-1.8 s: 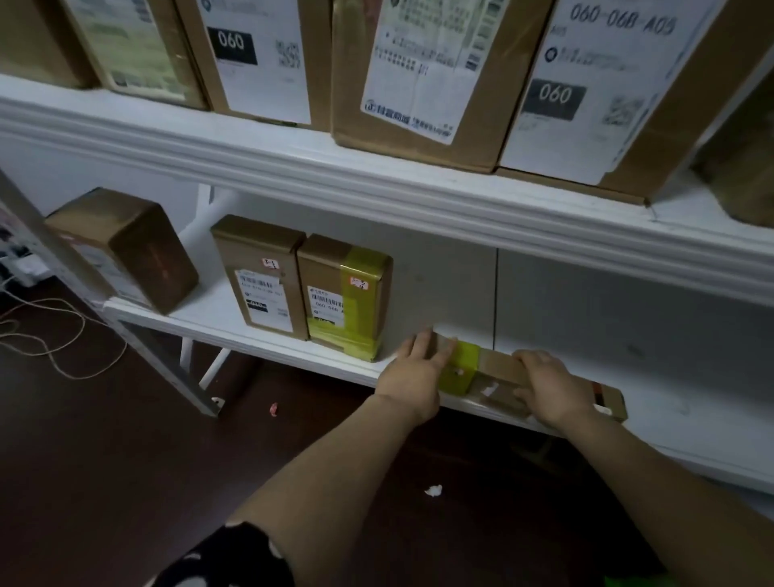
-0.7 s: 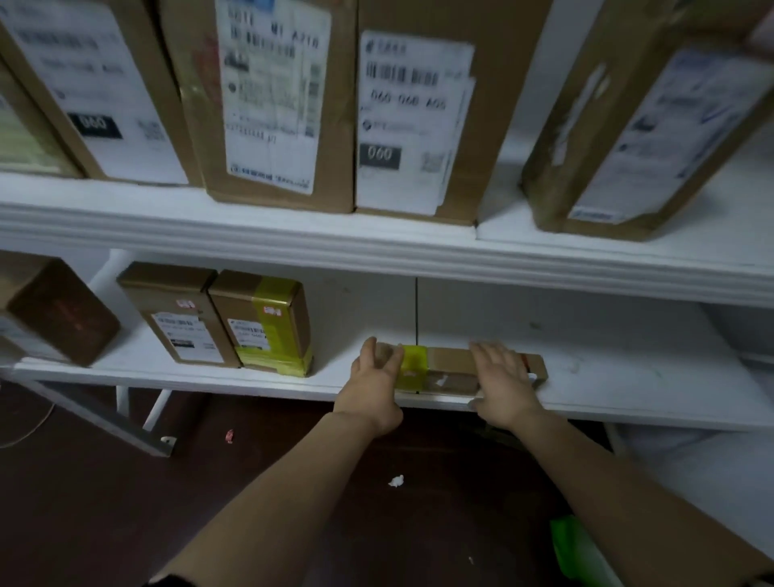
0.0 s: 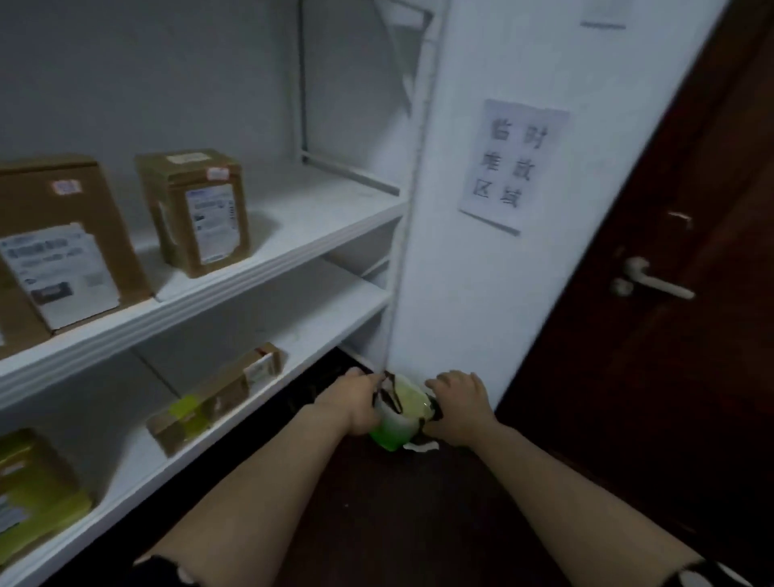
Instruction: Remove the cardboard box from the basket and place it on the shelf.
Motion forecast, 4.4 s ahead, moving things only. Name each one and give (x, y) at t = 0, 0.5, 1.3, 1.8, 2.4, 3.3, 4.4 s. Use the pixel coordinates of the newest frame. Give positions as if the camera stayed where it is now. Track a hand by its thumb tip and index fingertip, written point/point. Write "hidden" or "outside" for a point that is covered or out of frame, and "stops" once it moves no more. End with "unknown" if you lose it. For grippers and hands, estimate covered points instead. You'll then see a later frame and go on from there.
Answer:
left hand: (376, 412)/(382, 366) outside unknown
right hand: (420, 420)/(424, 377) outside unknown

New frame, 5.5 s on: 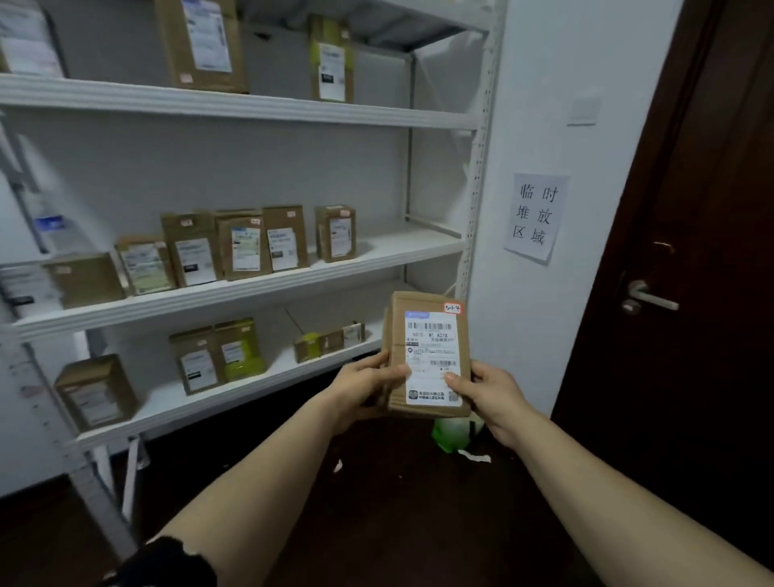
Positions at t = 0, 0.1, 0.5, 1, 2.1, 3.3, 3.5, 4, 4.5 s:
flat cardboard box with blue-marked white label: (428, 353) (406, 356) (370, 378) (383, 390) (391, 402) (344, 408) (331, 390) (318, 359) (313, 364)
left hand: (410, 374)/(403, 354) (388, 379)/(382, 357) (361, 397)/(352, 375) (375, 409)/(358, 385) (382, 419)/(358, 392) (336, 420)/(320, 401) (321, 402)/(307, 384) (311, 369)/(289, 361) (312, 372)/(283, 361)
right hand: (443, 381)/(442, 366) (421, 383)/(421, 368) (388, 402)/(389, 381) (402, 402)/(402, 395) (411, 401)/(409, 402) (364, 403)/(363, 403) (348, 388)/(350, 387) (328, 354)/(332, 355) (318, 347)/(322, 325)

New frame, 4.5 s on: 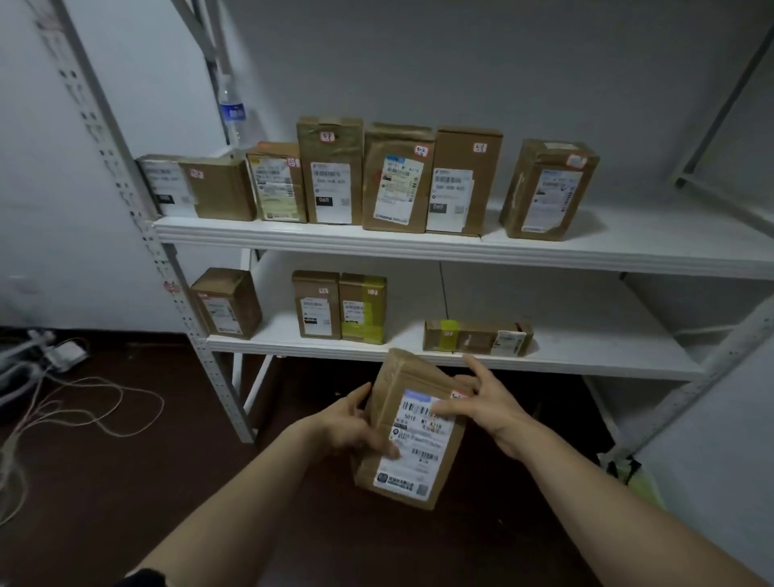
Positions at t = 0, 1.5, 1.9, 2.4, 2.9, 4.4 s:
flat cardboard box with blue-marked white label: (414, 430) (411, 352) (411, 351) (405, 325) (411, 183) outside
left hand: (398, 464)/(379, 390) (406, 354)/(389, 340) (405, 354)/(391, 341) (402, 334)/(395, 325) (404, 194)/(393, 191) outside
right hand: (429, 412)/(457, 359) (423, 332)/(415, 331) (424, 336)/(415, 330) (417, 303)/(404, 296) (420, 221)/(420, 193) outside

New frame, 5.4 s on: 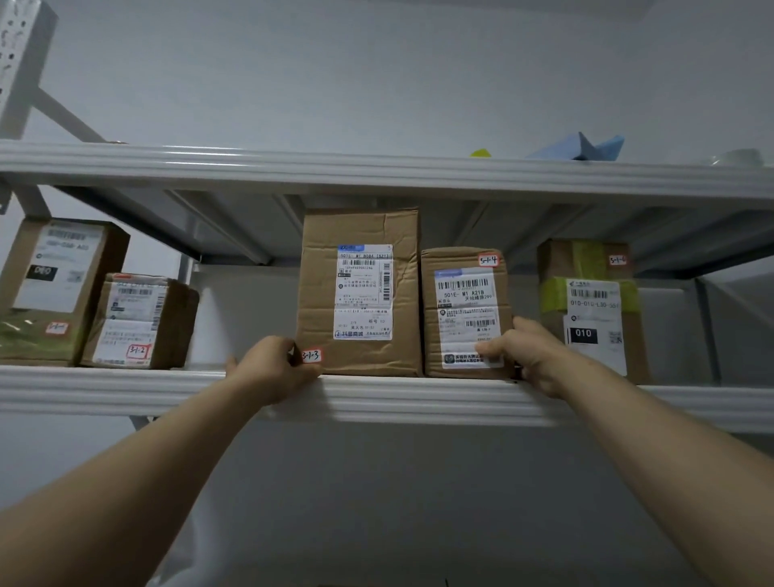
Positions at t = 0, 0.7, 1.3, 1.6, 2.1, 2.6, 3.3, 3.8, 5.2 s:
left hand: (318, 361)/(300, 370) (335, 363)/(291, 337) outside/(689, 550) unknown
right hand: (477, 358)/(476, 336) (482, 377)/(524, 332) outside unknown

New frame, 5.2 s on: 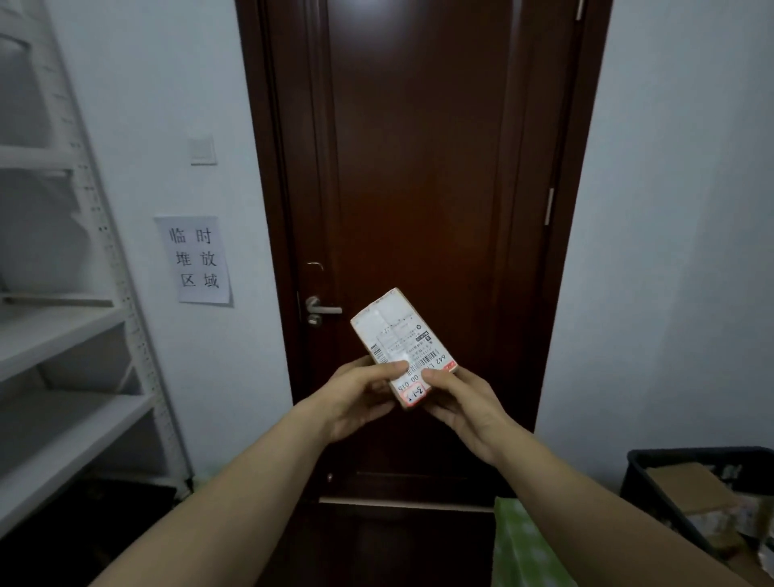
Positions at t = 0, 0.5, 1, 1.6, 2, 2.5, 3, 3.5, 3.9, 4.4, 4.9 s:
small cardboard box with red-marked white label: (403, 347) (348, 396) (316, 371) (283, 365) (116, 362) outside hidden hidden hidden hidden hidden
left hand: (409, 371)/(408, 361) (345, 418)/(336, 348) (321, 386)/(317, 360) (284, 373)/(279, 351) (111, 385)/(113, 362) outside unknown
right hand: (420, 378)/(419, 368) (362, 374)/(373, 302) (316, 398)/(330, 344) (292, 380)/(292, 336) (131, 397)/(130, 343) outside unknown

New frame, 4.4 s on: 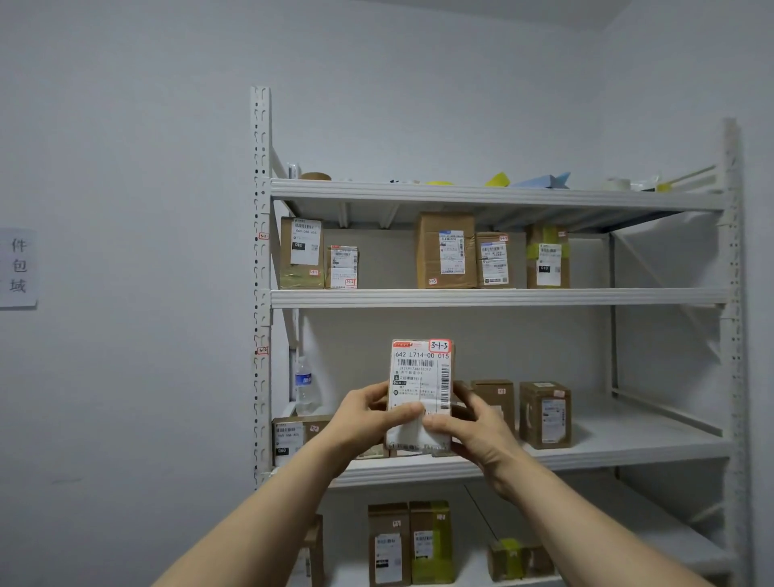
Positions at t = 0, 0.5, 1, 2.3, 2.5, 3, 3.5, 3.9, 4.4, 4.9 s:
small cardboard box with red-marked white label: (421, 395) (418, 357) (412, 274) (519, 257) (531, 252) (541, 253) (552, 261) (550, 264) (536, 267) (533, 268)
cardboard box with yellow tape cross and 010 label: (548, 255) (548, 255) (548, 255) (548, 255) (550, 259) (548, 257) (566, 257) (575, 259) stops
left hand: (420, 406)/(418, 386) (417, 370)/(408, 338) (423, 289)/(415, 274) (522, 267)/(514, 256) (536, 261)/(524, 252) (545, 261)/(531, 253) (552, 268)/(544, 265) (557, 271)/(542, 267) (525, 281)/(526, 275) (529, 290)/(527, 296)
right hand: (422, 422)/(435, 382) (421, 379)/(424, 353) (424, 292)/(427, 276) (532, 262)/(522, 259) (560, 261)/(572, 251) (531, 276)/(571, 251) (550, 274)/(581, 256) (554, 275)/(566, 252) (541, 280)/(539, 275) (536, 286)/(531, 290)

